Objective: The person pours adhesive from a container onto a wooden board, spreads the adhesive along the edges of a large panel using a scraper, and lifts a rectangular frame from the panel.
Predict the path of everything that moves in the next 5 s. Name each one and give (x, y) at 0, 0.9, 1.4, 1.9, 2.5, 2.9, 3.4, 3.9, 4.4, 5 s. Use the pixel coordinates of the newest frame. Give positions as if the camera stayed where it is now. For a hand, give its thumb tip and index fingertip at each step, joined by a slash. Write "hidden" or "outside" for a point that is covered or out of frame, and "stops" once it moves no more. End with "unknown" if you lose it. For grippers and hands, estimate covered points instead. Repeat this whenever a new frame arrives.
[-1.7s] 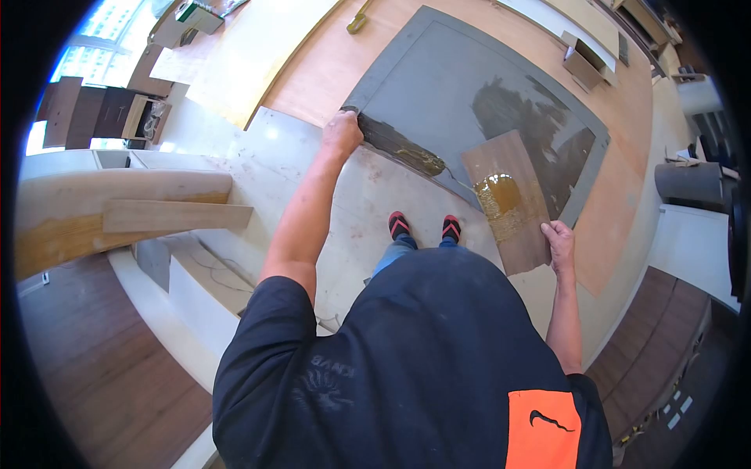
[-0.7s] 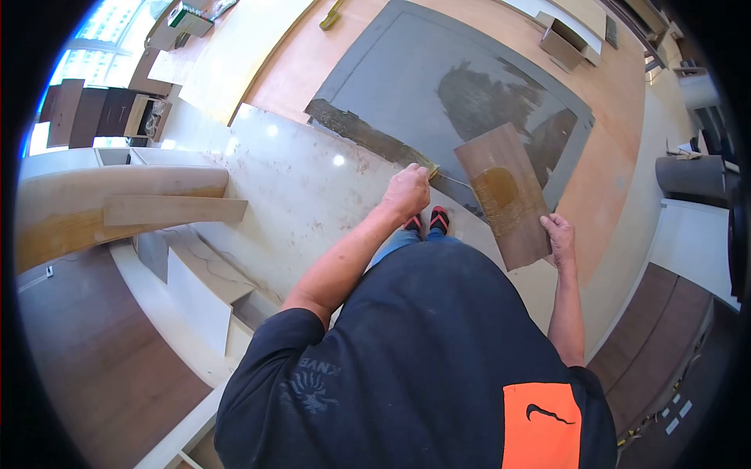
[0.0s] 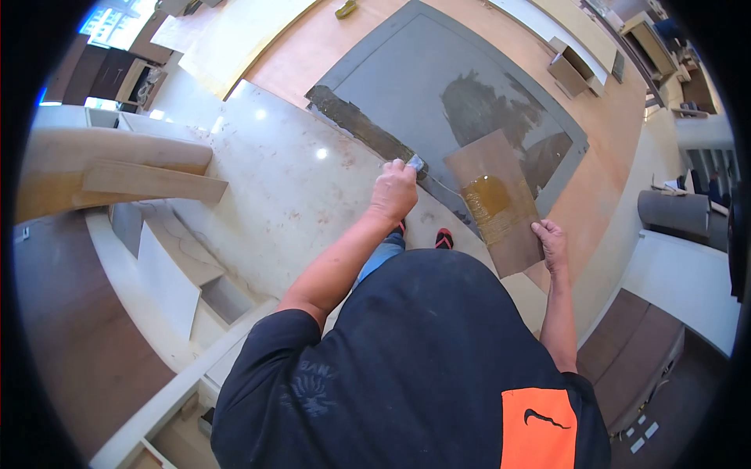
wooden glue board: (498, 202) (521, 215) (525, 220) (534, 229) (540, 242) (540, 243) (542, 239) (546, 235) (549, 232) (557, 235)
small metal scraper: (413, 164) (461, 208) (462, 203) (457, 192) (470, 218) (484, 223) (492, 234) (330, 124) (340, 108) (491, 234)
left hand: (410, 179)/(409, 175) (452, 222)/(453, 218) (456, 216)/(457, 215) (453, 202)/(449, 197) (467, 220)/(465, 217) (476, 236)/(475, 232) (483, 253)/(487, 247) (326, 124)/(328, 125) (332, 115)/(332, 113) (485, 252)/(487, 247)
right hand: (534, 224)/(533, 226) (556, 234)/(554, 235) (559, 238)/(556, 240) (567, 247)/(564, 248) (570, 260)/(568, 261) (570, 260)/(568, 261) (570, 259)/(568, 260) (574, 258)/(572, 259) (577, 258)/(575, 260) (586, 257)/(584, 257)

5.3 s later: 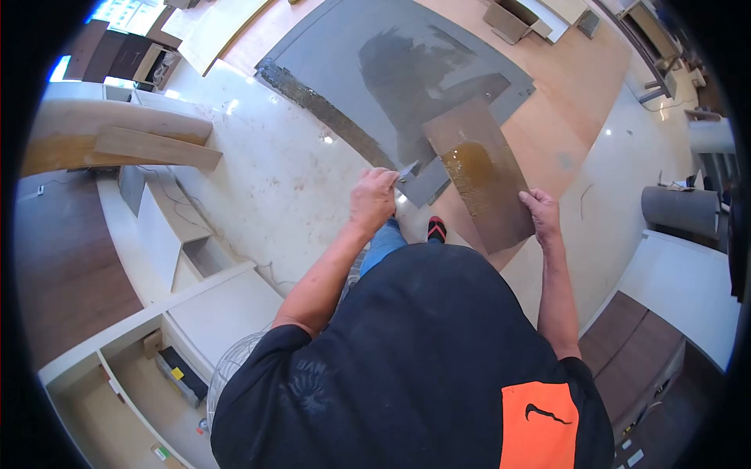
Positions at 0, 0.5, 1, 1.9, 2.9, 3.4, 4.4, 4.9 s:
wooden glue board: (481, 175) (443, 170) (451, 160) (487, 182) (485, 181) (486, 183) (502, 190) (509, 190)
small metal scraper: (405, 172) (419, 189) (392, 187) (385, 169) (389, 171) (380, 169) (405, 186) (426, 192)
left hand: (391, 185)/(396, 177) (410, 205)/(419, 193) (382, 202)/(390, 194) (370, 181)/(383, 167) (376, 187)/(385, 171) (368, 182)/(376, 166) (395, 201)/(397, 196) (421, 211)/(420, 204)
right hand: (522, 193)/(520, 196) (485, 177)/(486, 180) (495, 167)/(495, 170) (528, 206)/(526, 206) (523, 206)/(521, 208) (524, 210)/(522, 211) (537, 218)/(536, 219) (543, 220)/(541, 221)

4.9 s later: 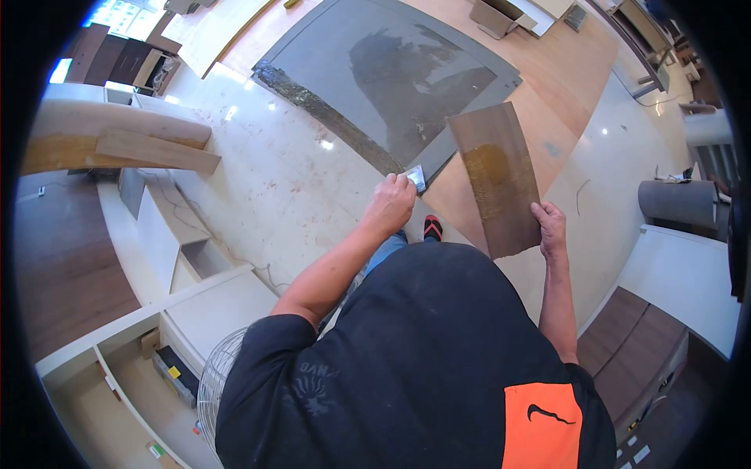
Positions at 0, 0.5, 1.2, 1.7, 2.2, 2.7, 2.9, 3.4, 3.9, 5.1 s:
wooden glue board: (498, 178) (502, 183) (495, 170) (479, 144) (422, 114) (380, 77) (380, 73) (363, 59) stops
small metal scraper: (414, 179) (415, 179) (402, 179) (341, 131) (258, 78) (242, 78) (245, 76) (250, 59) (257, 52) (272, 36)
left hand: (409, 198)/(408, 192) (411, 200)/(411, 192) (396, 197)/(395, 192) (335, 131)/(330, 131) (251, 76)/(249, 77) (236, 78)/(239, 77) (234, 76)/(237, 75) (241, 58)/(244, 56) (252, 49)/(256, 49) (270, 32)/(273, 32)
right hand: (533, 204)/(531, 206) (536, 209)/(534, 211) (527, 195)/(525, 197) (497, 168)/(496, 170) (424, 131)/(425, 134) (384, 76)/(387, 80) (382, 61)/(390, 65) (366, 60)/(381, 60) (439, 164)/(448, 173) (444, 154)/(445, 165)

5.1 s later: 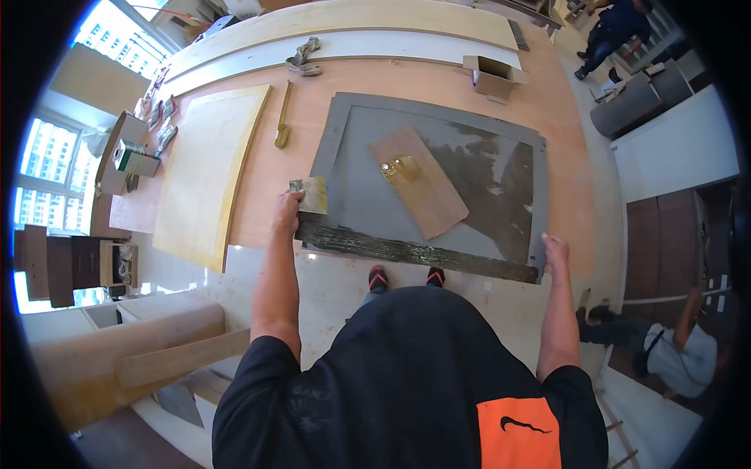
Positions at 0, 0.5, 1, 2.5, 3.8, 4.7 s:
wooden glue board: (418, 182) (418, 182) (418, 182) (409, 180) (483, 196) (482, 223)
small metal scraper: (309, 195) (310, 166) (344, 98) (296, 278) (315, 266) (313, 259)
gray rectangular frame: (429, 181) (427, 185) (412, 192) (380, 175) stops
left hand: (304, 191)/(306, 189) (305, 161)/(307, 160) (339, 92)/(337, 90) (285, 282)/(291, 270) (311, 269)/(312, 262) (308, 260)/(306, 256)
right hand: (542, 234)/(542, 240) (536, 265)/(535, 274) (441, 315)/(435, 322) (433, 207)/(447, 196) (528, 236)/(518, 227) (521, 259)/(514, 250)

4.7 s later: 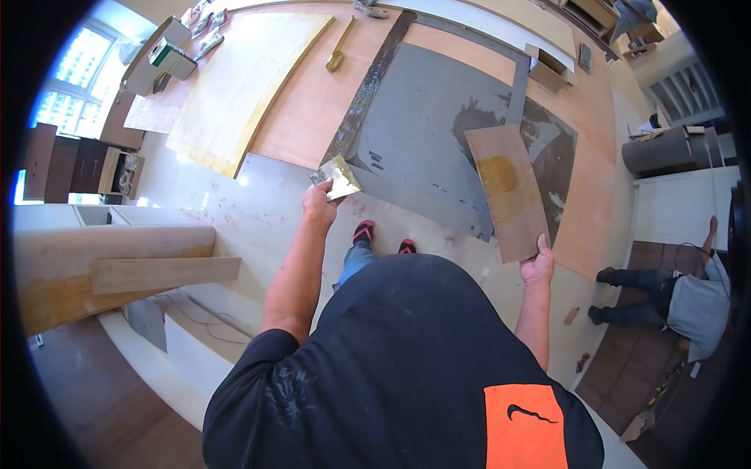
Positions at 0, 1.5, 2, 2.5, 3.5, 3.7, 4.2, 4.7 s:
wooden glue board: (510, 191) (436, 169) (427, 166) (421, 171) (434, 186) stops
small metal scraper: (337, 178) (391, 169) (389, 183) (331, 177) (324, 172) (319, 173) (322, 173) (335, 181)
left hand: (332, 178)/(330, 175) (382, 184)/(389, 176) (371, 193)/(380, 187) (324, 185)/(332, 176) (314, 187)/(328, 174) (312, 187)/(324, 174) (311, 185)/(320, 176) (331, 195)/(335, 190)
right hand: (543, 233)/(536, 224) (505, 180)/(489, 176) (487, 173)/(474, 170) (475, 180)/(463, 180) (479, 214)/(470, 209) stops

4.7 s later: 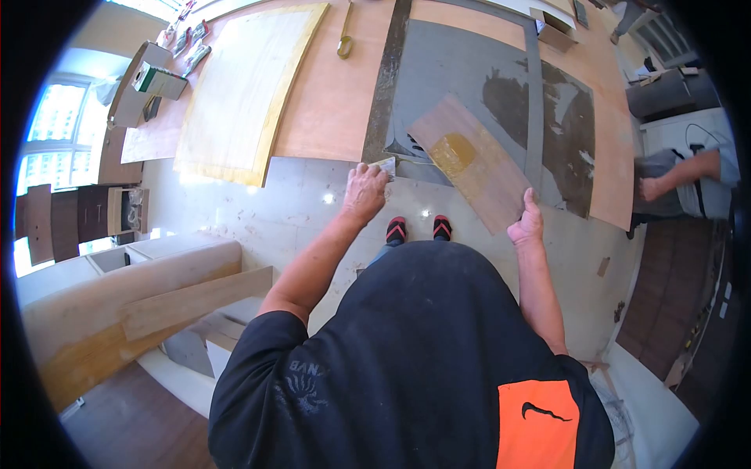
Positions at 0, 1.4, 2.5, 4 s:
wooden glue board: (473, 164) (497, 168) hidden (482, 166)
small metal scraper: (383, 169) (397, 182) (395, 169) (365, 183)
left hand: (381, 185)/(384, 179) (400, 203)/(408, 186) (392, 189)/(403, 172) (362, 196)/(371, 182)
right hand: (530, 187)/(516, 182) (550, 187)/(535, 182) unknown

